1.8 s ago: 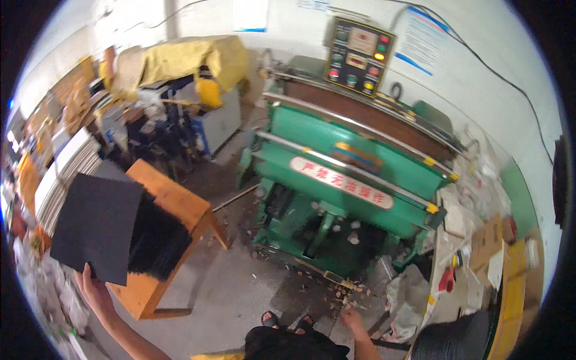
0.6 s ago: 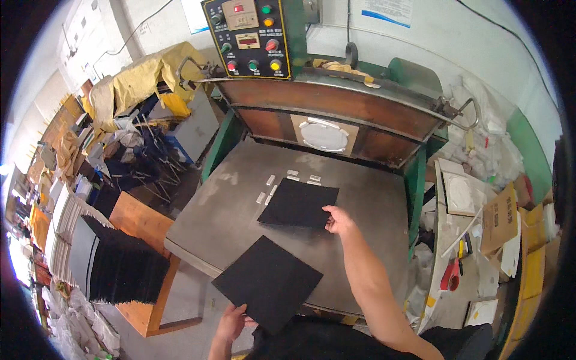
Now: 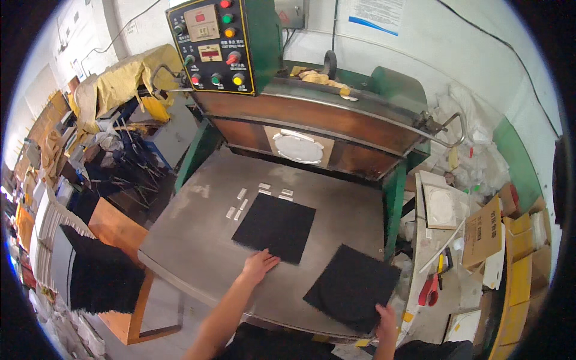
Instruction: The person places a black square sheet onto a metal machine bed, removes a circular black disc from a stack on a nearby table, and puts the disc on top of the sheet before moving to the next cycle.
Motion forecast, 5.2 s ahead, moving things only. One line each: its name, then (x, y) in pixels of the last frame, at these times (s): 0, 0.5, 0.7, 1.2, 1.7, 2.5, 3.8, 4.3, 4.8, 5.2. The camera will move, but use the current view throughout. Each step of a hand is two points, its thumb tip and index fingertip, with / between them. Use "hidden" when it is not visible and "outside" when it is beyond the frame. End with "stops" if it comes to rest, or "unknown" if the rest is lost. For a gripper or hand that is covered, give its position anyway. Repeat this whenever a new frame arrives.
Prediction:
black sheet with round die-cut disc: (352, 288) (369, 311) (361, 322) outside outside outside stops
black sheet with round die-cut disc: (275, 227) (269, 223) (277, 227) (277, 227) (277, 227) hidden hidden (273, 224) (273, 217) (365, 264)
black sheet with round die-cut disc: (62, 265) (62, 265) (62, 265) (62, 265) (62, 265) (62, 265) (63, 277) (217, 327) (259, 284) (270, 226)
left hand: (268, 251)/(266, 250) (306, 237)/(303, 223) (321, 257)/(323, 250) (337, 355)/(348, 349) outside/(448, 354) (332, 346)/(336, 340) (70, 314)/(69, 308) (193, 338)/(194, 324) (241, 308)/(246, 304) (270, 247)/(274, 247)
right hand: (378, 305)/(377, 299) (377, 344)/(384, 333) (364, 357)/(370, 350) outside outside outside (292, 337)/(293, 334) (310, 227)/(311, 231) (305, 221)/(305, 220) (390, 287)/(390, 276)

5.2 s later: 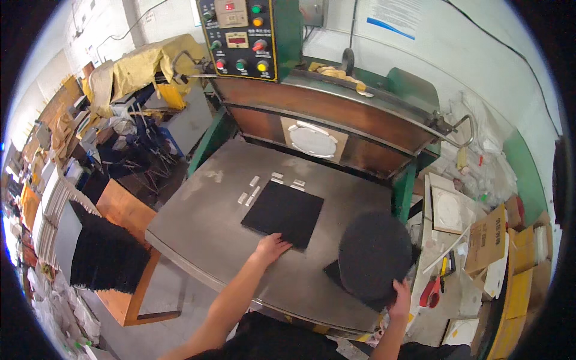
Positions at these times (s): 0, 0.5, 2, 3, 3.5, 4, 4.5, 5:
black sheet with round die-cut disc: (374, 256) (380, 312) outside hidden hidden outside stops
black sheet with round die-cut disc: (284, 213) (286, 210) (354, 298) hidden hidden hidden (287, 205) (289, 204)
black sheet with round die-cut disc: (68, 241) (68, 241) hidden (66, 249) (64, 266) (71, 239) (206, 303) (247, 275)
black offcut frame: (335, 272) (423, 335) outside hidden hidden hidden hidden hidden
left hand: (281, 234)/(285, 235) (319, 225)/(316, 212) outside (72, 275)/(68, 274) (74, 301)/(75, 295) (82, 274)/(85, 268) (189, 310)/(193, 299) (235, 295)/(238, 291)
right hand: (396, 284)/(397, 273) (385, 347)/(394, 337) outside (306, 336)/(305, 338) (294, 331)/(293, 334) (269, 318)/(270, 313) (322, 219)/(323, 224) (322, 212)/(322, 211)

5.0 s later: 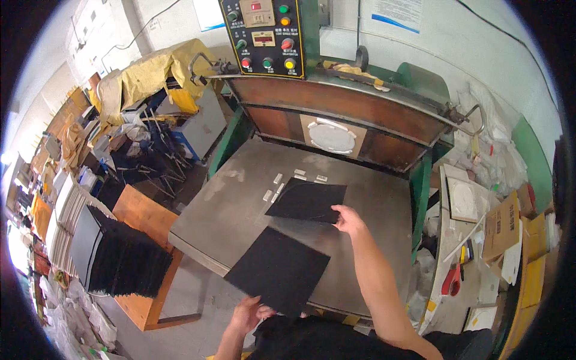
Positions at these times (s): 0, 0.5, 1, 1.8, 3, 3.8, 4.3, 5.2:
black sheet with round die-cut disc: (307, 201) (395, 255) (384, 281) (442, 336) (470, 357) stops
black sheet with round die-cut disc: (277, 271) (307, 207) (306, 207) (340, 254) hidden hidden hidden (301, 208)
black sheet with round die-cut disc: (85, 245) (85, 245) (85, 245) (85, 245) (85, 245) (87, 266) (84, 236) (252, 298)
black offcut frame: hidden hidden (423, 303) outside hidden hidden hidden hidden
left hand: (262, 295)/(265, 290) (296, 229)/(299, 231) (268, 221)/(270, 220) (410, 318)/(418, 307) (231, 304)/(231, 295) (91, 312)/(92, 307) (96, 276)/(98, 270) (224, 315)/(225, 306)
right hand: (340, 205)/(340, 205) (410, 282)/(412, 275) (391, 316)/(400, 308) outside outside (297, 318)/(298, 318) (307, 313)/(308, 314) (327, 211)/(329, 214)

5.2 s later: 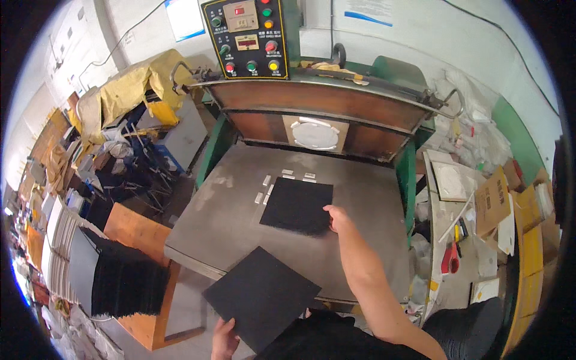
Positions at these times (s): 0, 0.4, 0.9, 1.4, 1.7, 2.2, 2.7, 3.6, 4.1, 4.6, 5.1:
black sheet with round die-cut disc: (298, 205) (325, 184) (398, 264) (388, 276) (375, 299) (382, 333) (505, 318) (482, 332) stops
black sheet with round die-cut disc: (261, 298) (295, 238) (308, 204) stops
black sheet with round die-cut disc: (82, 268) (82, 268) (82, 268) (82, 268) (82, 268) (82, 268) (82, 268) (82, 268) (87, 270) (93, 291) (239, 293)
black offcut frame: hidden hidden hidden hidden hidden (403, 348) outside hidden hidden hidden hidden
left hand: (234, 319)/(234, 310) (282, 263)/(285, 259) (316, 227)/(305, 217) (342, 223)/(337, 214) (348, 269)/(349, 259) (372, 318)/(378, 313) (487, 312)/(489, 306) (250, 291)/(251, 288) (92, 310)/(93, 310) (95, 322)/(93, 317) (212, 318)/(212, 307)
right hand: (325, 206)/(326, 209) (358, 201)/(356, 197) (411, 289)/(414, 281) (399, 315)/(404, 305) (383, 333)/(386, 325) outside/(378, 357) outside (372, 355)/(375, 354) (312, 310)/(313, 310) (323, 307)/(323, 307) (343, 208)/(344, 210)

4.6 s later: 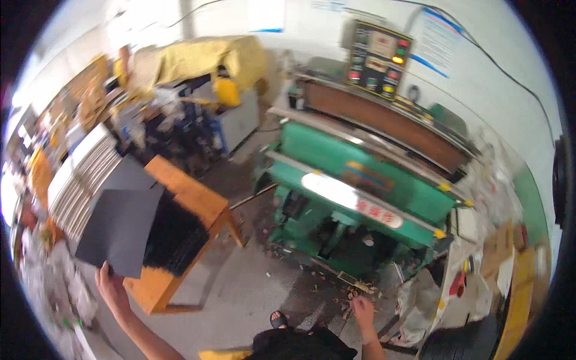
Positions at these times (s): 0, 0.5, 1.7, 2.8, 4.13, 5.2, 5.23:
black sheet with round die-cut disc: (364, 201) (364, 201) (427, 250) (441, 278) (487, 336) stops
black sheet with round die-cut disc: (119, 230) (302, 264) (363, 205) (370, 194) stops
black square sheet: (131, 175) (131, 175) (131, 175) (131, 175) (131, 175) (114, 221) (113, 218)
left hand: (106, 266)/(106, 260) (267, 287)/(267, 276) (351, 224)/(346, 225) (416, 270)/(420, 266) (386, 284)/(385, 277) (94, 277)/(98, 276) (92, 273)/(94, 272)
right hand: (354, 300)/(352, 300) (391, 214)/(389, 217) (435, 276)/(433, 273) outside (377, 351)/(377, 354) (340, 319)/(341, 321) (340, 318)/(342, 320)

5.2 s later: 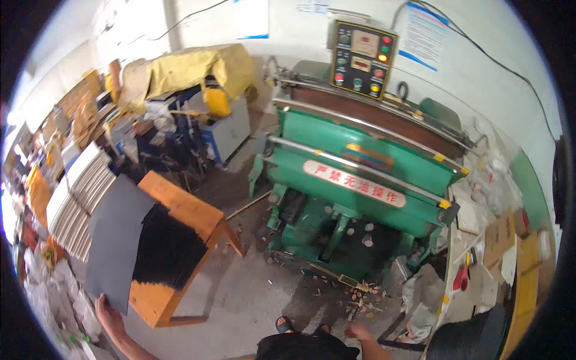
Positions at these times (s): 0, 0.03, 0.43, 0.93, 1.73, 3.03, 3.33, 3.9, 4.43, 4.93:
black sheet with round die-cut disc: (367, 202) (367, 202) (367, 202) (362, 213) (426, 214) (419, 295) (483, 304) (492, 345) (495, 345) hidden
black square sheet: (117, 241) (116, 238) (193, 225) (305, 287) (353, 215) (362, 214) (362, 214) hidden hidden hidden
black offcut frame: hidden hidden hidden hidden hidden (401, 347) outside outside hidden hidden
left hand: (101, 295)/(105, 293) (99, 291)/(100, 290) (170, 263)/(166, 249) (270, 303)/(267, 291) (345, 232)/(342, 232) (390, 287)/(394, 286) (456, 294)/(457, 291) (481, 338)/(479, 339) (440, 344)/(441, 344) (112, 275)/(106, 275)
right hand: (345, 325)/(346, 326) (345, 324)/(347, 325) (374, 269)/(359, 263) (386, 221)/(385, 225) (439, 236)/(437, 230) outside/(412, 359) outside outside outside (368, 333)/(367, 335)

